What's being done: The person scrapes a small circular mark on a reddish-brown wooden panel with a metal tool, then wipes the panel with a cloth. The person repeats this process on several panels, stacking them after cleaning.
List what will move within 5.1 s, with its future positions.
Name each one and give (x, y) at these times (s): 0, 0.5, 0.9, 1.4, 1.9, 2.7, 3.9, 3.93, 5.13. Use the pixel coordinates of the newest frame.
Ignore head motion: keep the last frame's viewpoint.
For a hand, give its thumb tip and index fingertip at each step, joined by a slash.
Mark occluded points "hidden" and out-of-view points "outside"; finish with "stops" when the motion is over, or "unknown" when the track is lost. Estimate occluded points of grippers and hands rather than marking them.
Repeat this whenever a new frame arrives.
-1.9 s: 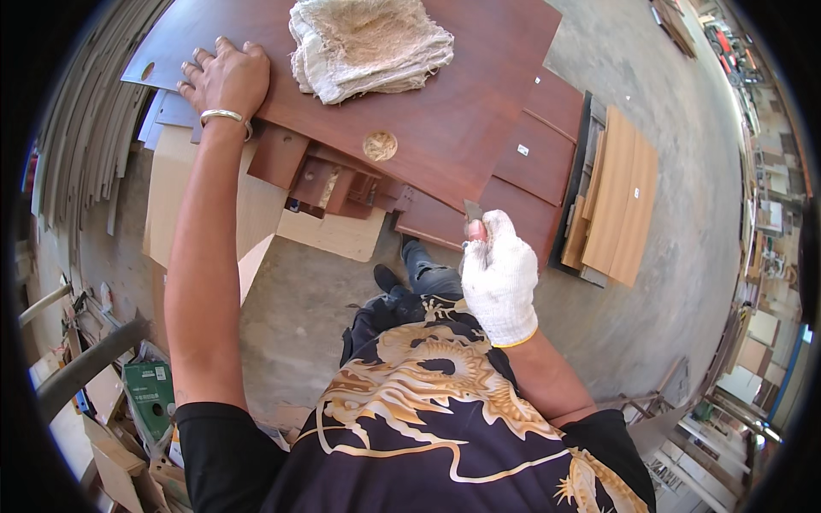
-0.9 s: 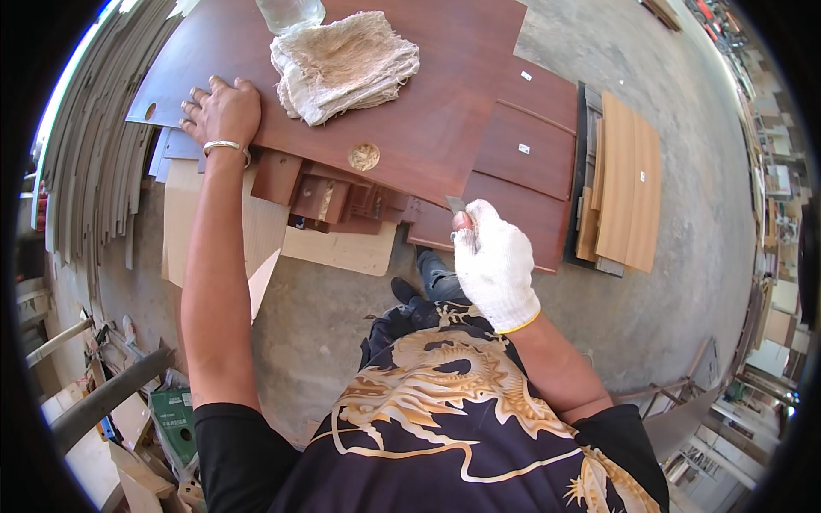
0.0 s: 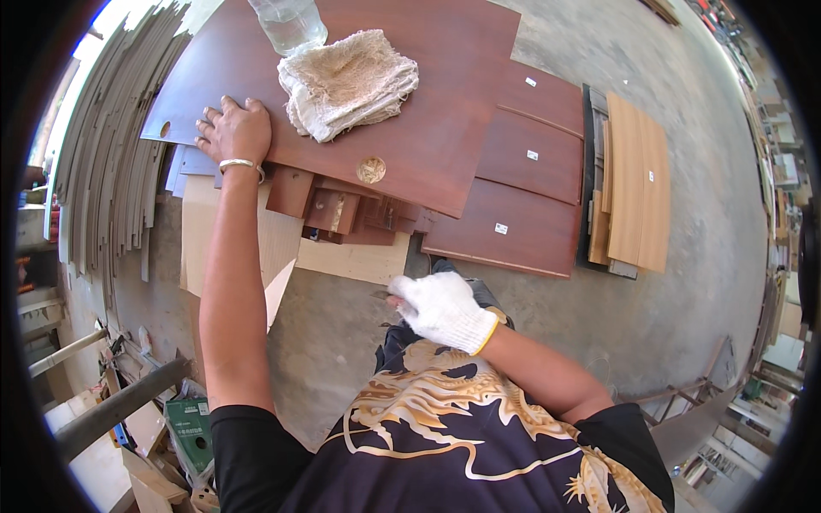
small metal scraper blade: (382, 295) (440, 212) (416, 270) (517, 184) (436, 1) (463, 157) outside outside (485, 8)
reddish-brown wooden panel with round holes: (353, 100) (342, 82) (342, 82) (342, 82) (335, 75) (355, 82) (337, 104) (341, 104) (342, 110)
left hand: (247, 100)/(221, 100) (306, 197)/(297, 169) (391, 236)/(386, 227) (393, 228)/(394, 220) (418, 193)/(405, 192) (226, 231)/(221, 229) (254, 278)/(213, 280) (253, 279)/(213, 280) (246, 280)/(212, 282)
right hand: (396, 298)/(405, 291) (438, 230)/(445, 228) (431, 280)/(427, 272) (516, 191)/(511, 192) (446, 2)/(455, 10) (467, 171)/(467, 180) outside outside (494, 9)/(495, 10)

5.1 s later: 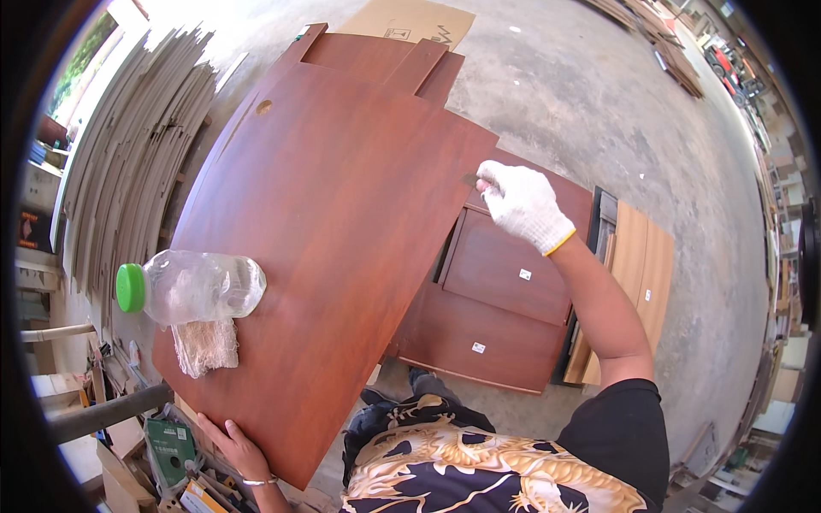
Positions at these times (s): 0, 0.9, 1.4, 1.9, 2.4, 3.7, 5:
small metal scraper blade: (472, 181) (447, 236) (432, 255) (463, 196) (435, 245) (426, 265) (395, 325)
reddish-brown wooden panel with round holes: (321, 244) (310, 267) (312, 265) (317, 258) (313, 257) (303, 271) hidden
left hand: (225, 423)/(198, 413) (233, 414)/(205, 398) (234, 419)/(208, 398) (232, 424)/(206, 401) (236, 421)/(209, 399) (241, 413)/(211, 394) unknown
right hand: (483, 184)/(485, 182) (456, 241)/(463, 240) (443, 258)/(448, 255) (469, 204)/(474, 201) (447, 248)/(455, 245) (434, 273)/(440, 268) (410, 331)/(411, 331)

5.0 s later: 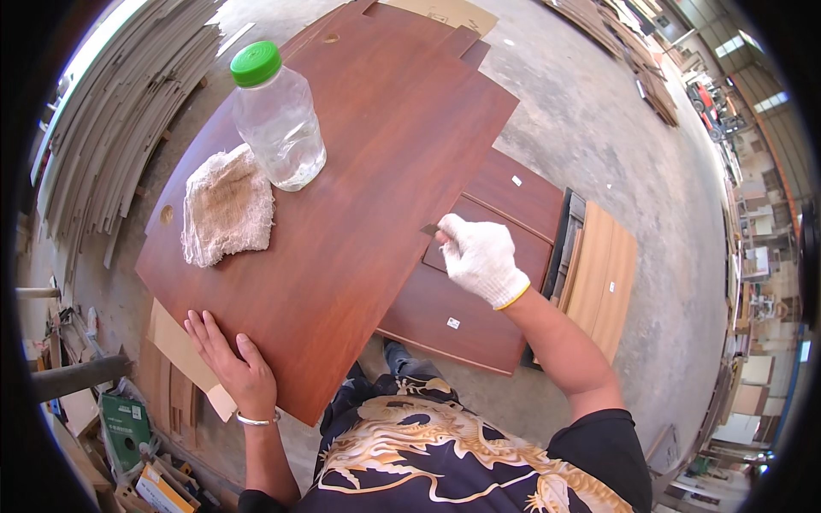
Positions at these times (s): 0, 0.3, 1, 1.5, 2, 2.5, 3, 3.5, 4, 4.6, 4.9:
small metal scraper blade: (431, 231) (464, 175) (410, 262) (377, 320) (346, 371) (371, 338) (356, 365) (406, 281) (385, 312) (422, 257) (416, 264)
reddish-brown wooden panel with round holes: hidden (327, 190) (317, 208) (301, 231) (293, 246) (289, 251) (292, 251) (299, 248) (304, 253) (301, 253) hidden
right hand: (444, 238)/(447, 236) (471, 181)/(475, 180) (422, 269)/(425, 267) (387, 328)/(396, 326) (361, 380)/(363, 379) (378, 346)/(386, 345) (370, 370)/(373, 368) (412, 288)/(419, 286) (395, 320)/(403, 319) (426, 264)/(432, 261) (422, 272)/(428, 270)

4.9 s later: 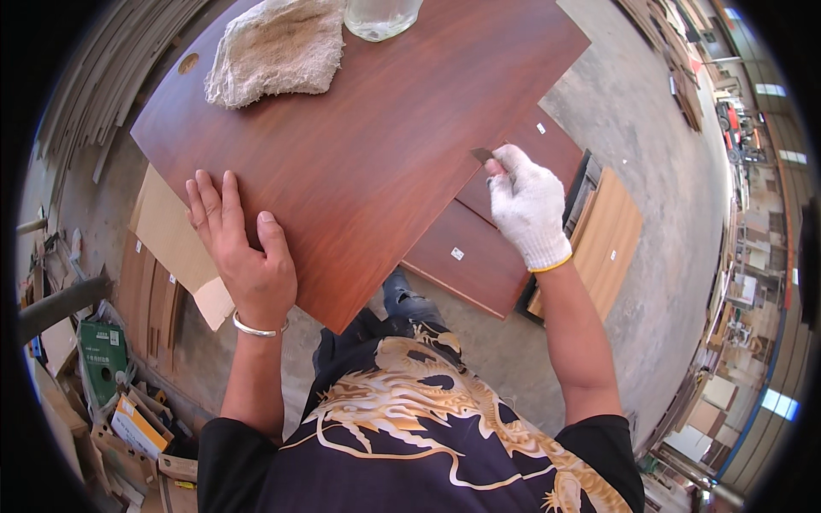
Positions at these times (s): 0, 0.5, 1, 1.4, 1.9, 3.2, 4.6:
small metal scraper blade: (482, 155) (470, 169) (449, 188) (424, 217) (386, 265) (391, 263) (388, 278)
reddish-brown wooden panel with round holes: hidden hidden hidden (352, 114) (343, 116) (339, 123) (337, 133)
right hand: (489, 164)/(494, 164) (479, 179)/(484, 178) (464, 194)/(470, 192) (438, 230)/(444, 227) (399, 280)/(408, 278) (407, 275)/(410, 276) (399, 289)/(409, 289)

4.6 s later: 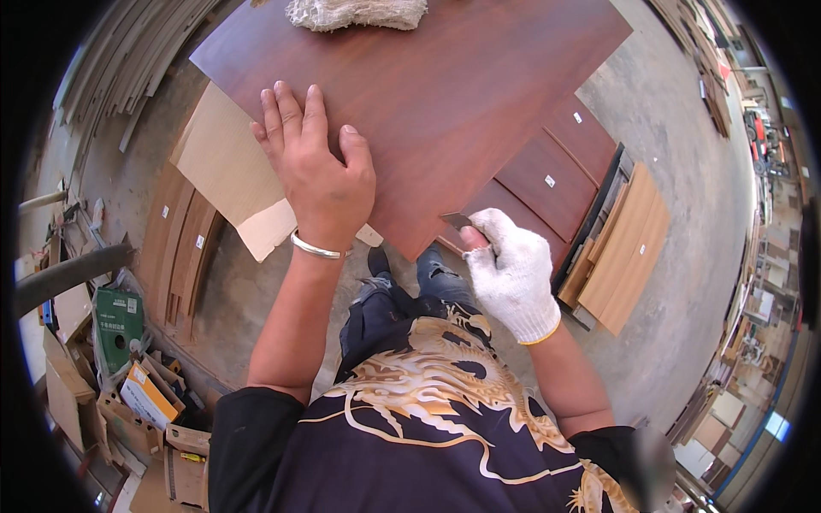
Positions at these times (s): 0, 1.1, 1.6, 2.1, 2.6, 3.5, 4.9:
small metal scraper blade: (454, 221) (428, 237) (433, 284) (554, 160) (603, 110) (625, 65) (594, 75)
reddish-brown wooden panel with round holes: (413, 74) hidden (421, 62) (443, 24) (464, 27) (483, 27) (486, 25)
right hand: (465, 232)/(474, 233) (442, 248)/(447, 248) (432, 285)/(438, 276) (560, 165)/(547, 168) (606, 113)/(597, 114) (628, 69)/(627, 75) (603, 80)/(602, 86)

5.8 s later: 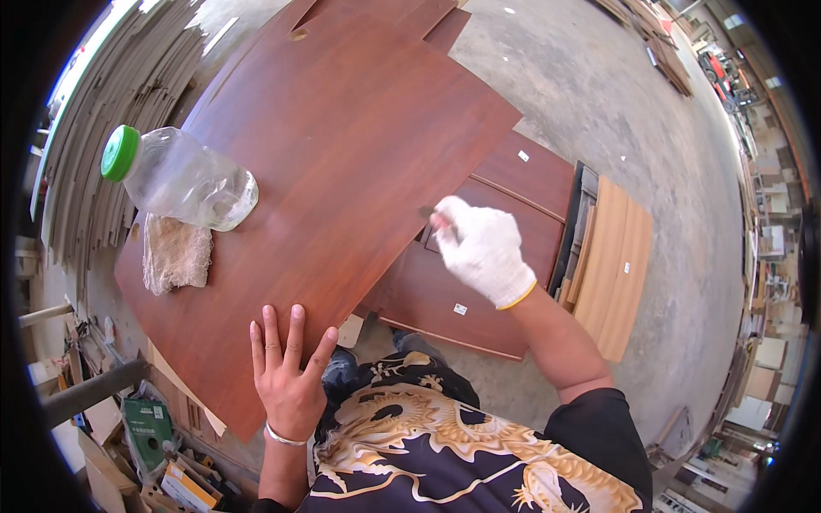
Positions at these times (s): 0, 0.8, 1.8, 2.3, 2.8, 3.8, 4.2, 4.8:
small metal scraper blade: (427, 213) (410, 232) (399, 250) (373, 282) (360, 300) (326, 344) (314, 362) (313, 369)
reddish-brown wooden panel with round holes: (312, 192) (299, 202) (287, 216) (285, 219) (277, 225) (251, 255) (261, 266) (244, 281)
left hand: (310, 358)/(332, 329) (277, 393)/(267, 342) (270, 392)/(254, 342) (271, 389)/(256, 340) (273, 386)/(258, 340) (284, 390)/(260, 340) (262, 423)/(240, 386) (243, 404)/(241, 388)
right hand: (434, 219)/(444, 221) (420, 241)/(426, 241) (408, 259)/(418, 260) (385, 291)/(394, 289) (368, 313)/(376, 313) (337, 354)/(341, 353) (323, 373)/(329, 376) (321, 379)/(326, 381)

